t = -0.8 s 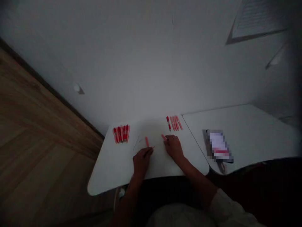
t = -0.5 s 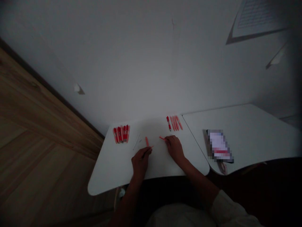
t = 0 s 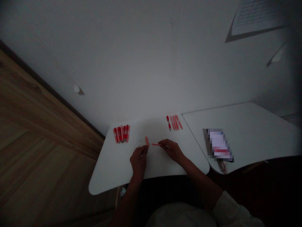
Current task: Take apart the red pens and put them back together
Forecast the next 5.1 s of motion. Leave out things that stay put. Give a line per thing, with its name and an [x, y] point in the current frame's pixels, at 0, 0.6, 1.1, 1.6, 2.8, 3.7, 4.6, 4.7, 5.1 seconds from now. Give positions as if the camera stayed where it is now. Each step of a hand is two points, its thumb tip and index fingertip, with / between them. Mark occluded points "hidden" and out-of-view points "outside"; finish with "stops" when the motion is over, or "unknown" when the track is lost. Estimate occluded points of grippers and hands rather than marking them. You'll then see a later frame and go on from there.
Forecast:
pink-red click pen body: [158, 144] [158, 146] [160, 146] [159, 147] [162, 139] [161, 141] [159, 144] [159, 145] [158, 146]
thin white ink refill: [136, 141] [136, 141] [136, 141] [136, 141] [137, 140] [148, 141] [150, 145] stops
left hand: [148, 149]/[148, 146] [151, 150]/[152, 148] [151, 150]/[152, 147] [151, 151]/[152, 147] [133, 145]/[133, 141] [141, 146]/[142, 145] [144, 149]/[146, 146] [144, 149]/[146, 146] [146, 150]/[150, 147]
right hand: [162, 146]/[158, 144] [161, 147]/[158, 144] [161, 147]/[158, 143] [161, 147]/[158, 146] [165, 141]/[163, 138] [164, 143]/[162, 140] [162, 145]/[160, 143] [161, 145]/[159, 144] [161, 147]/[158, 145]

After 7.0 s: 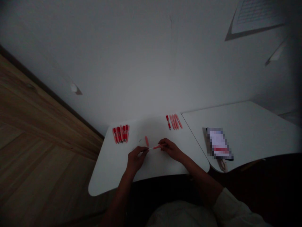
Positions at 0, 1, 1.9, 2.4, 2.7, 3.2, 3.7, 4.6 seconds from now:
thin white ink refill: [151, 149] [152, 149] [155, 145] [155, 144] [154, 144] stops
small metal spring: [141, 140] [141, 140] hidden hidden [144, 139] [151, 147] [152, 146] [154, 147]
left hand: [147, 151]/[148, 149] [149, 152]/[149, 149] [139, 140]/[137, 136] [139, 141]/[140, 137] [143, 142]/[144, 139] [149, 147]/[149, 146] [149, 148]/[149, 146] [153, 150]/[152, 146]
right hand: [161, 147]/[160, 144] [159, 151]/[154, 148] [161, 147]/[158, 146] [161, 147]/[158, 146] [161, 147]/[157, 147] stops

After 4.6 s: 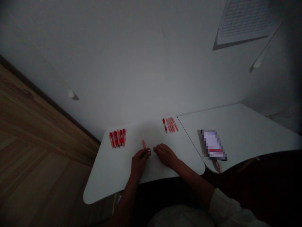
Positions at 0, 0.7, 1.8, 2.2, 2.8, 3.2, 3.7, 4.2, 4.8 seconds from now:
pink-red pen tip section: [144, 144] [144, 143] [141, 149] [143, 150] [146, 151] [146, 151] [149, 152] stops
thin white ink refill: [152, 150] [155, 143] [151, 149] [151, 150] [152, 151] hidden hidden hidden hidden
left hand: [150, 153]/[149, 149] [147, 145]/[144, 145] [136, 150]/[137, 148] [138, 151]/[139, 148] [141, 152]/[142, 150] [142, 153]/[142, 150] [145, 154]/[146, 151] stops
right hand: [156, 152]/[154, 152] [160, 146]/[157, 145] [158, 151]/[155, 150] [157, 151]/[155, 151] [156, 152]/[154, 152] [156, 152]/[154, 151] [156, 154]/[153, 149] [155, 152]/[154, 153] [156, 154]/[151, 152]

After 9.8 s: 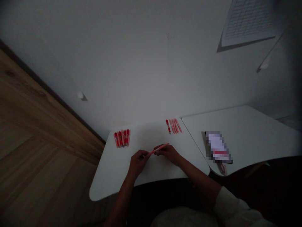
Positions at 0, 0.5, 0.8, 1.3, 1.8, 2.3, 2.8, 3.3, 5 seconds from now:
pink-red click pen body: [158, 149] [153, 150] [146, 148] [148, 151] [148, 152] [148, 151] [149, 152] [151, 147] [166, 122]
pink-red pen tip section: [151, 153] [154, 159] [150, 156] [152, 158] [152, 158] [152, 158] [153, 158] [154, 152] hidden
left hand: [150, 155]/[149, 155] [156, 144]/[156, 142] [139, 134]/[145, 140] [143, 137]/[144, 143] [143, 137]/[145, 143] [144, 137]/[145, 143] [144, 136]/[145, 143] [145, 133]/[149, 138] [159, 143]/[157, 137]
right hand: [157, 152]/[155, 149] [154, 155]/[153, 157] [155, 154]/[153, 159] [154, 157]/[153, 161] [154, 158]/[153, 162] [153, 158]/[153, 162] [153, 158]/[153, 161] [153, 152]/[153, 154] [169, 127]/[168, 124]

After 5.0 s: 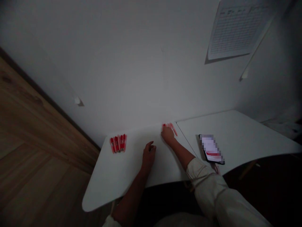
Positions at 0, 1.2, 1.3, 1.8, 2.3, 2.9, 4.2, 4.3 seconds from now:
pink-red click pen: [126, 142] [126, 140] [126, 140] [130, 140] [134, 139] [153, 150] [148, 156] [149, 156]
left hand: [156, 147]/[154, 142] [129, 147]/[126, 141] [129, 148]/[126, 141] [130, 146]/[128, 143] [132, 145]/[130, 142] [148, 156]/[148, 154] [145, 156]/[146, 156] [145, 156]/[146, 156]
right hand: [165, 131]/[164, 129] [152, 150]/[154, 151] [152, 150]/[154, 152] [152, 151]/[154, 152] [152, 150]/[154, 152] [157, 145]/[156, 145] [152, 159]/[153, 158] [152, 159]/[153, 158]

